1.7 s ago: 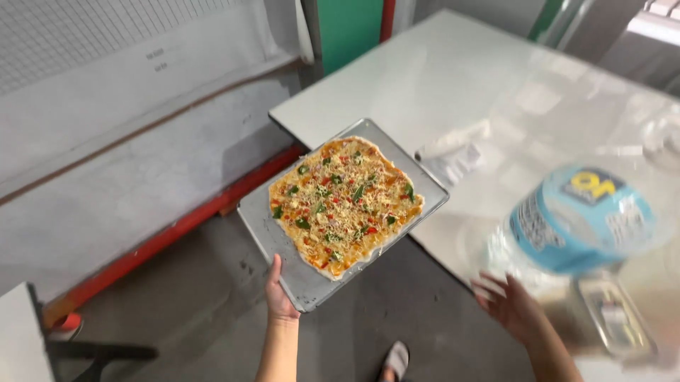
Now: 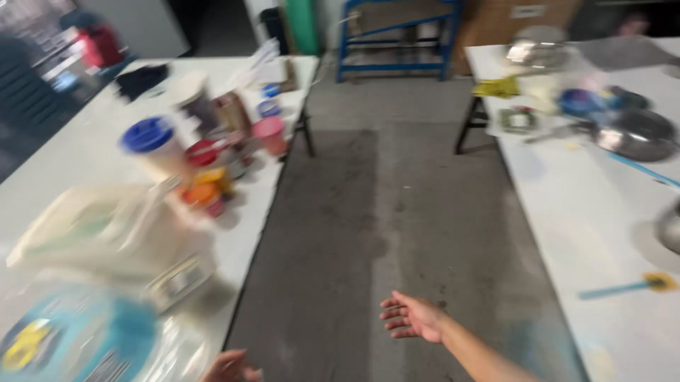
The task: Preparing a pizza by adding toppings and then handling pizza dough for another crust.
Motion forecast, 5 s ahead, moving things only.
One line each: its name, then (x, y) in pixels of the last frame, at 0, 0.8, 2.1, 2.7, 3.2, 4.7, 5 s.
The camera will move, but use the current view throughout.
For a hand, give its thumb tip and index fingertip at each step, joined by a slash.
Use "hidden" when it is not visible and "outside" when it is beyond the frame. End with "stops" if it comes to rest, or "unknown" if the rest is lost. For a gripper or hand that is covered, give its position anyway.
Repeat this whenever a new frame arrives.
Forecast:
steel mixing bowl: (537, 50) (537, 50) (537, 50) outside outside stops
clear plastic wrap: hidden hidden (483, 38) (483, 38) (483, 38) (494, 25) (505, 23)
left hand: (249, 356)/(272, 330) (428, 186)/(418, 184) (470, 54)/(465, 55) (483, 39)/(482, 43) (491, 24)/(496, 24) (468, 47)/(461, 47) (500, 27)/(497, 25)
right hand: (398, 288)/(385, 303) (549, 211)/(528, 215) (554, 112)/(542, 115) (539, 79)/(529, 83) (524, 66)/(515, 71) (493, 49)/(504, 55) (522, 45)/(531, 50)

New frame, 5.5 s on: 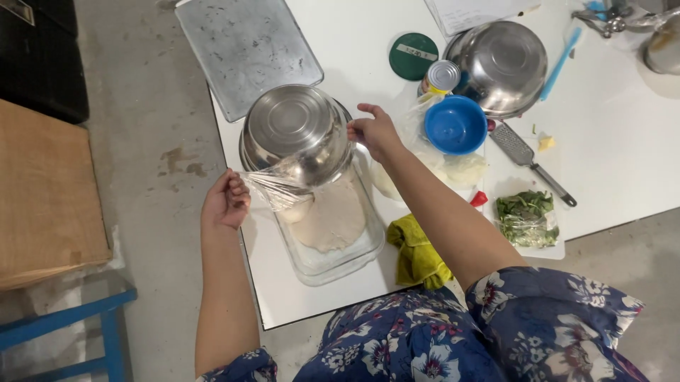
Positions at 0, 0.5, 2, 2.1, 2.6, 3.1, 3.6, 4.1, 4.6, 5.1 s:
clear plastic wrap: (292, 175) (300, 155) (303, 176) stops
piece of pizza dough: (329, 221) (329, 221) (342, 226) (343, 235) (351, 232) (355, 230) (353, 239) (343, 236) (352, 249) (343, 242)
left hand: (230, 169)/(231, 178) (230, 174)/(236, 179) (331, 249)/(328, 242) (328, 255)/(318, 243) (330, 230)/(334, 231) (350, 216)/(349, 225) (359, 232)/(347, 238) (368, 249)/(357, 251) (326, 237)/(344, 208) (328, 223)/(336, 214)
right hand: (354, 123)/(358, 108) (354, 120)/(354, 103) (368, 251)/(358, 233) (380, 249)/(370, 233) (361, 208)/(363, 217) (361, 261)/(349, 249) (331, 223)/(352, 231) (342, 210)/(339, 221) (338, 246)/(334, 237) (352, 255)/(347, 244)

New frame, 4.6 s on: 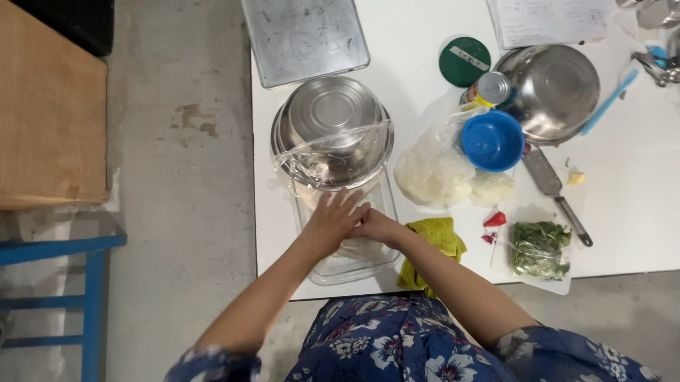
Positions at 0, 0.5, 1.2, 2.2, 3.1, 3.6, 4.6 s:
left hand: (335, 223)/(359, 197) (337, 209)/(346, 202) (326, 229)/(344, 218) (329, 255)/(334, 244) (319, 259)/(329, 234) (328, 254)/(324, 242) (333, 228)/(336, 228)
right hand: (345, 234)/(341, 224) (357, 245)/(354, 234) (391, 251)/(386, 231) (335, 263)/(330, 247) (393, 221)/(387, 198) (363, 260)/(366, 232) (365, 270)/(359, 249)

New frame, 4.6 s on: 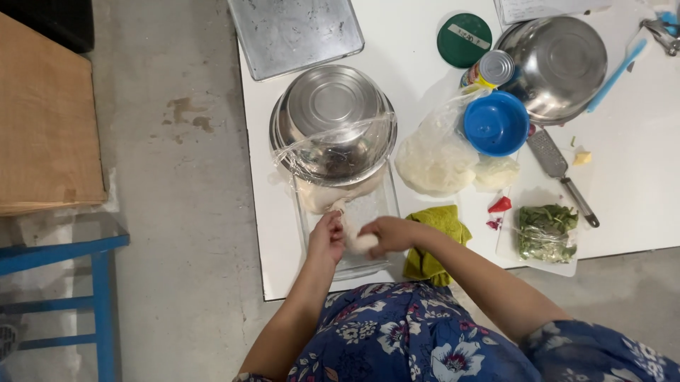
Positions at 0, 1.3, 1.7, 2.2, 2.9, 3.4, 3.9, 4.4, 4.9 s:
piece of pizza dough: (357, 233) (350, 229) (357, 223) (349, 220) (361, 220) (362, 210) (377, 219) (392, 213) (453, 228)
left hand: (334, 213)/(337, 214) (349, 204)/(351, 214) (336, 203)/(340, 208) (328, 228)/(326, 223) (328, 229)/(324, 222) (337, 196)/(350, 189) (341, 191)/(371, 186) (387, 186)/(408, 184) (445, 211)/(441, 210)
right hand: (368, 254)/(361, 234) (348, 222)/(348, 223) (371, 248)/(373, 243) (357, 229)/(376, 193) (369, 213)/(369, 214) (403, 195)/(388, 201) (424, 217)/(407, 210) (431, 205)/(411, 197) (516, 209)/(475, 202)

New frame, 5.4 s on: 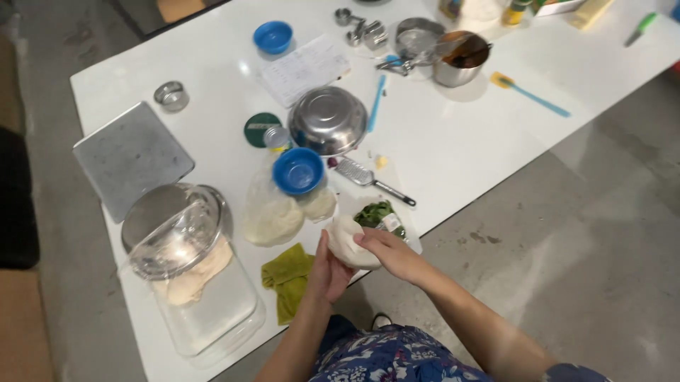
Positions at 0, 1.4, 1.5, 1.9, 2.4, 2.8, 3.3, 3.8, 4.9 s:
piece of pizza dough: (352, 243) (473, 135) (479, 130) (529, 107) (569, 50) (572, 39) (538, 74) stops
left hand: (323, 231)/(348, 225) (453, 133)/(454, 139) (461, 127)/(471, 133) (520, 100)/(517, 110) (561, 52)/(551, 52) (556, 37)/(550, 37) (514, 68)/(499, 61) (469, 152)/(455, 155) (231, 254)/(223, 253)
right hand: (361, 233)/(360, 233) (486, 117)/(473, 133) (493, 115)/(478, 135) (547, 100)/(534, 105) (582, 47)/(573, 56) (590, 25)/(587, 30) (601, 95)/(606, 96) unknown

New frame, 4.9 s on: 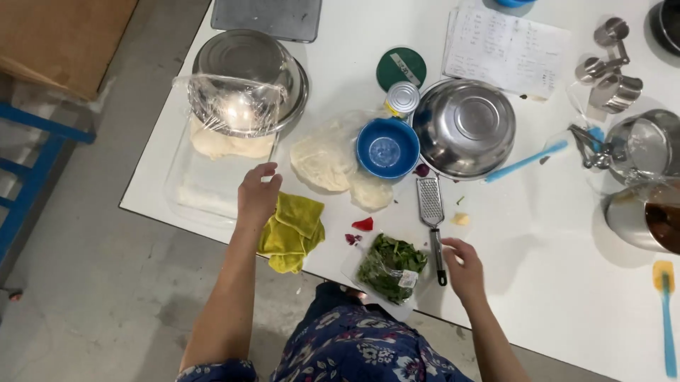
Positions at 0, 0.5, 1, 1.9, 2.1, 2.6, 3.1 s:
empty metal baking tray: (267, 16) (267, 16) outside outside outside outside (575, 331)
left hand: (279, 176)/(275, 165) (224, 48)/(222, 36) (225, 15)/(217, 10) (224, 21)/(220, 26) (225, 26)/(220, 32) outside (482, 192)/(489, 183)
right hand: (450, 249)/(448, 240) (405, 189)/(408, 185) (383, 104)/(382, 101) (319, 16)/(316, 28) outside/(305, 11) (413, 130)/(402, 133) outside/(519, 378)

